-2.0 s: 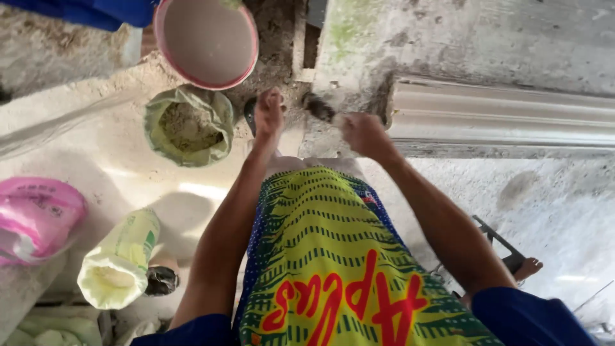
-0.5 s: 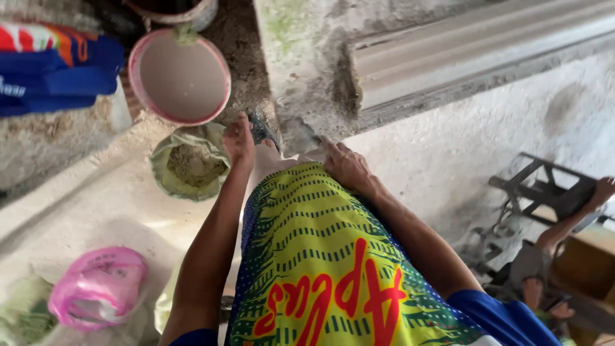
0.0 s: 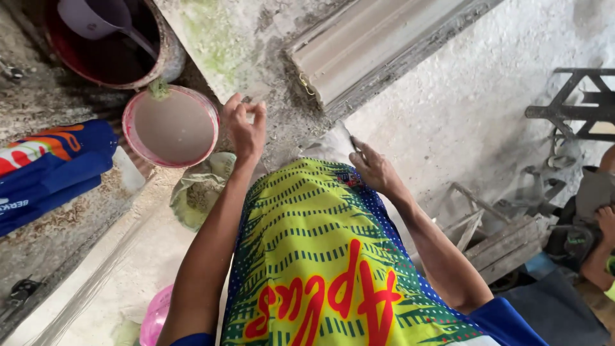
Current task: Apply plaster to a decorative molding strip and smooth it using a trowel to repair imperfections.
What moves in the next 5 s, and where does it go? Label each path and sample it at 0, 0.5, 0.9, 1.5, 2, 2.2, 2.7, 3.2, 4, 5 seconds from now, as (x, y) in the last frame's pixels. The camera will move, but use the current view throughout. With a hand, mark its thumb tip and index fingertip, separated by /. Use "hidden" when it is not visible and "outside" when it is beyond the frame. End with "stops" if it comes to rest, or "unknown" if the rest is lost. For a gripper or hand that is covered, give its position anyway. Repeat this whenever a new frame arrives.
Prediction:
small metal trowel: (354, 144) (366, 129) (343, 88) (330, 60) (352, 37) (383, 14) outside outside outside outside
left hand: (262, 103)/(258, 114) (289, 105)/(285, 102) (288, 121)/(283, 121) (343, 99)/(328, 106) (369, 76)/(346, 89) (393, 62)/(369, 74) (452, 19)/(426, 30) outside outside outside
right hand: (352, 157)/(359, 137) (366, 134)/(357, 118) (350, 86)/(334, 81) (323, 89)/(322, 87) (348, 66)/(347, 62) (376, 44)/(375, 40) (438, 2)/outside outside outside outside

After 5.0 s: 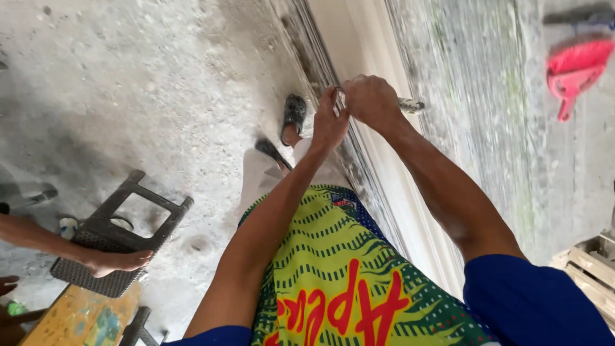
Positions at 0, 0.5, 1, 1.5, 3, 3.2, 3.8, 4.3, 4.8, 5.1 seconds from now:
small metal trowel: (381, 99) (410, 189) (433, 261) (453, 318) (490, 278) (506, 290) (429, 319) (353, 259) (253, 116) outside
left hand: (345, 112)/(332, 89) (376, 194)/(369, 168) (409, 263)/(394, 238) (433, 322)/(421, 299) (385, 316)/(377, 300) (383, 316)/(375, 301) (375, 298)/(367, 285) (285, 232)/(285, 228) (185, 124)/(193, 123) outside
right hand: (352, 101)/(355, 98) (384, 184)/(387, 182) (411, 257)/(414, 254) (432, 313)/(433, 306) (489, 282)/(483, 278) (510, 290)/(518, 282) (432, 321)/(426, 305) (353, 261)/(352, 251) (251, 116)/(256, 115) outside

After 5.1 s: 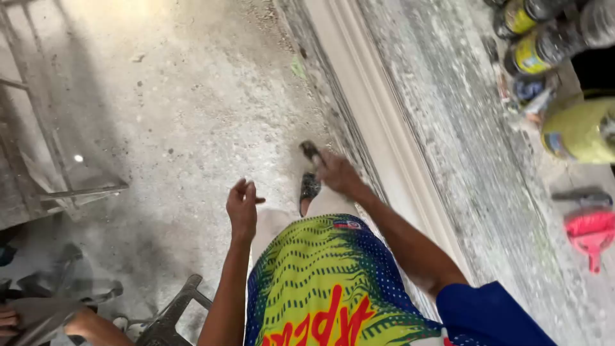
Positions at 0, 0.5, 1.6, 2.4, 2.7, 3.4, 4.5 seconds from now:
small metal trowel: (316, 160) (303, 5) outside outside outside outside outside
left hand: (253, 189)/(248, 184) (195, 60)/(183, 47) outside outside outside outside outside
right hand: (316, 161)/(317, 168) outside/(300, 7) outside outside outside outside outside

